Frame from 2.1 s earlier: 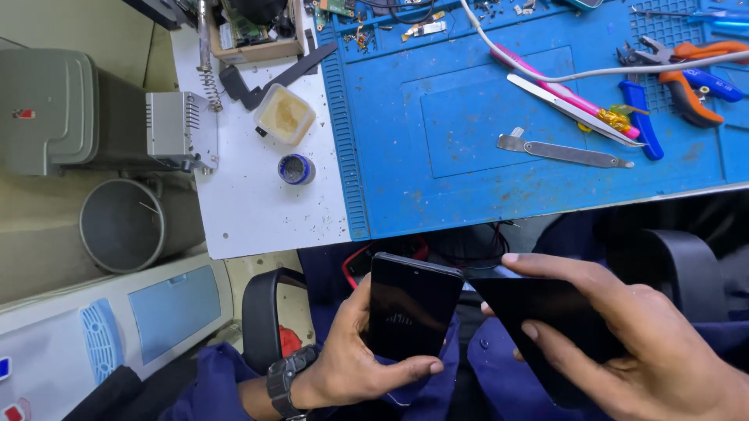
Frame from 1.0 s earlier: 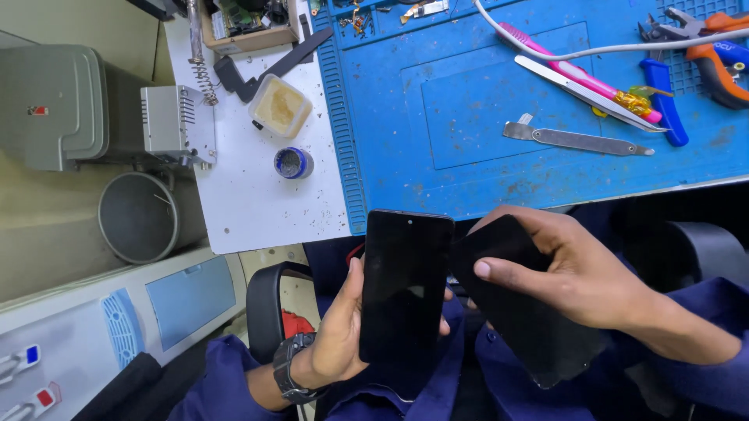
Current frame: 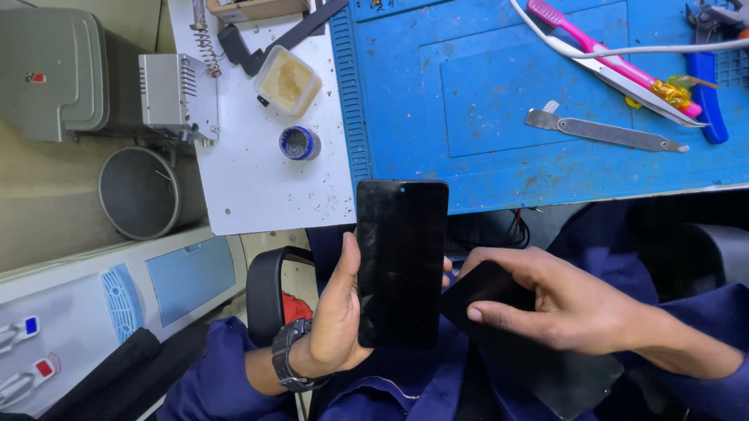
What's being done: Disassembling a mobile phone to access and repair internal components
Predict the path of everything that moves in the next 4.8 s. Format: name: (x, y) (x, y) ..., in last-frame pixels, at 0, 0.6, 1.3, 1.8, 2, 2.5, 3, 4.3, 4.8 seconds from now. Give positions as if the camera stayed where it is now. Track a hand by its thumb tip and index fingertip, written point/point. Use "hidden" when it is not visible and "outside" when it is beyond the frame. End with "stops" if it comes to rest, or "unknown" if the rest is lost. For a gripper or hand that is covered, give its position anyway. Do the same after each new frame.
black smartphone: (400, 264) (632, 90) (502, 132) (463, 131) (465, 131) (476, 136) (478, 136) (437, 128) (432, 117)
thin black plastic sheet: (532, 341) (737, 273) (651, 271) (590, 240) (606, 253) (628, 270) (634, 273) (570, 268) (567, 244)
left hand: (348, 235)/(437, 253) outside/(716, 103) (433, 101)/(565, 115) (403, 123)/(515, 122) (404, 126)/(520, 122) (414, 127)/(532, 127) (414, 130)/(533, 128) (382, 144)/(469, 104) (372, 145)/(454, 84)
right hand: (465, 310)/(451, 300) (657, 223)/(631, 180) (585, 227)/(558, 188) (541, 216)/(543, 226) (537, 210)/(544, 226) (552, 225)/(544, 228) (556, 230)/(548, 236) (529, 201)/(532, 213) (536, 191)/(534, 193)

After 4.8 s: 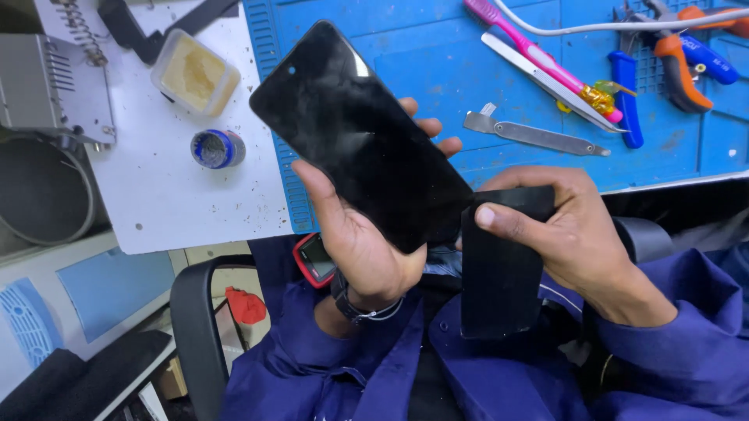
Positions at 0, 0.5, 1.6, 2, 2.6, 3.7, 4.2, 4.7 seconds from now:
black smartphone: (363, 138) (368, 174) (400, 333) (420, 281) (428, 235) (444, 243) (433, 239) (431, 237)
thin black plastic sheet: (503, 265) (530, 283) hidden hidden (492, 149) (508, 179) (505, 168) (505, 157)
left hand: (296, 170)/(385, 102) (290, 223)/(387, 124) (342, 335)/(432, 225) (412, 250)/(477, 276) (405, 188)/(482, 176) (416, 200)/(494, 198) (406, 198)/(488, 199) (408, 194)/(488, 200)
right hand: (474, 211)/(473, 211) (503, 214)/(484, 177) (545, 305)/(524, 300) (493, 244)/(494, 241) (470, 175)/(510, 162) (505, 180)/(507, 194) (469, 193)/(486, 194) (460, 190)/(468, 191)

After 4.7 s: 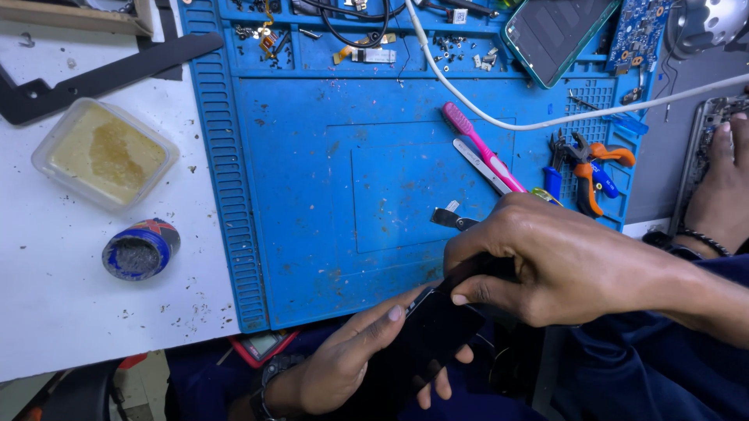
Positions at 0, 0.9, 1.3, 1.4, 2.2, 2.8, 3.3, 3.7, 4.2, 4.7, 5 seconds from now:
black smartphone: (421, 345) (417, 349) (421, 350) (422, 349) (424, 344) (420, 347) (418, 345) (417, 343) (414, 341) (405, 355) (398, 363)
thin black plastic sheet: (491, 269) (514, 281) (514, 283) (515, 280) (514, 274) (509, 280) (515, 289) (514, 291) hidden hidden hidden
left hand: (405, 308)/(466, 296) (398, 313)/(453, 280) (400, 313)/(459, 284) (400, 311)/(459, 284) (401, 308)/(456, 279) (402, 307)/(461, 283) (399, 306)/(458, 280) (400, 307)/(459, 278) (399, 308)/(450, 268) (405, 316)/(454, 273) (400, 314)/(455, 277)
right hand: (451, 299)/(453, 294) (461, 303)/(450, 305) (463, 304)/(454, 306) (464, 301)/(455, 302) (463, 292)/(452, 293) (458, 296)/(450, 295) (458, 294)/(447, 294) (457, 295)/(445, 294) (461, 308)/(441, 293) (464, 310)/(451, 288) (458, 323)/(463, 314)

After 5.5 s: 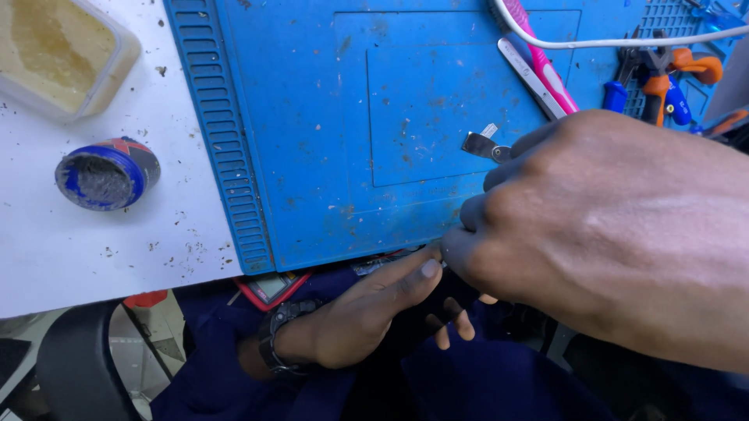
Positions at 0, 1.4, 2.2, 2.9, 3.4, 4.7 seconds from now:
black smartphone: (424, 313) (452, 306) (452, 312) (459, 317) (455, 317) (457, 330)
thin black plastic sheet: hidden (548, 254) (549, 247) (567, 257) (551, 254) (568, 254)
left hand: (437, 264)/(482, 288) (437, 261)/(501, 248) (441, 270)/(489, 233) (449, 277)/(494, 240) (447, 275)/(492, 237) (442, 280)/(498, 250)
right hand: (496, 272)/(526, 283) (487, 248)/(518, 255) (493, 257)/(508, 262) (502, 271)/(509, 272) (495, 271)/(503, 272) (501, 276)/(496, 274)

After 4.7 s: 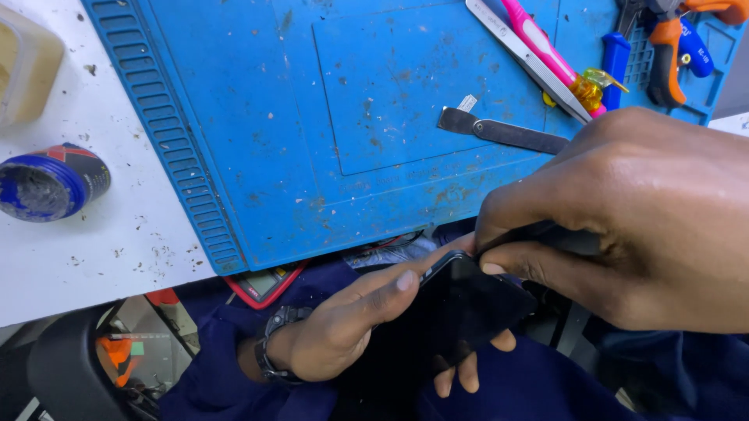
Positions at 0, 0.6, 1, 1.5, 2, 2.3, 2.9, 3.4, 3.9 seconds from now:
black smartphone: (439, 327) (445, 312) (446, 305) (441, 310) (440, 307) (437, 307) (437, 320) stops
thin black plastic sheet: (559, 240) (530, 218) (545, 217) (560, 231) (542, 233) (556, 233) (550, 243) (549, 246) (545, 258)
left hand: (415, 277)/(487, 237) (423, 260)/(499, 242) (422, 262)/(488, 230) (418, 274)/(488, 228) (419, 263)/(487, 226) (417, 265)/(482, 219) (417, 280)/(482, 230) (423, 272)/(486, 228) (417, 276)/(484, 231)
right hand: (486, 267)/(482, 264) (477, 257)/(481, 259) (487, 261)/(484, 258) (493, 271)/(491, 271) (487, 264)/(489, 263) (505, 276)/(479, 255) (512, 273)/(495, 276) (509, 276)/(495, 276) (513, 280)/(510, 285)

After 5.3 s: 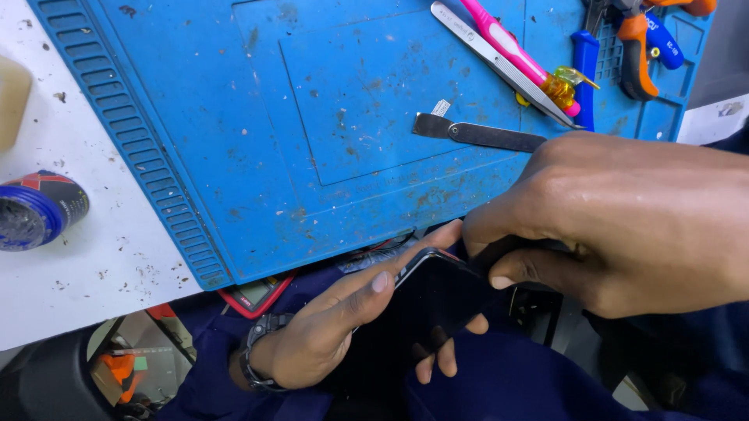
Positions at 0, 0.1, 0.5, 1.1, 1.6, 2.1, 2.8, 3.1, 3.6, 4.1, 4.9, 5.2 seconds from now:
black smartphone: (412, 322) (411, 324) (402, 323) (398, 315) (400, 321) (393, 322) (385, 320) (378, 313) (375, 312) (363, 315) (355, 318) (353, 324)
thin black plastic sheet: (527, 247) (530, 246) (532, 241) (528, 236) (549, 244) (547, 246) (554, 247) (540, 248) (541, 267) (528, 283) (520, 297) (514, 307)
left hand: (390, 277)/(455, 224) (389, 276)/(454, 223) (381, 276)/(446, 219) (373, 267)/(437, 211) (369, 276)/(433, 217) (362, 279)/(428, 213) (344, 277)/(419, 205) (336, 267)/(409, 192) (324, 270)/(406, 192) (304, 273)/(388, 186) (289, 279)/(380, 183) (283, 283)/(379, 184)
right hand: (495, 278)/(499, 287) (497, 281)/(505, 292) (494, 282)/(491, 291) (482, 274)/(477, 280) (498, 279)/(492, 286) (486, 284)/(487, 285) (488, 273)/(488, 272) (467, 278)/(478, 248) (476, 269)/(466, 237) (466, 272)/(473, 246) (462, 282)/(467, 245) (454, 286)/(470, 263)

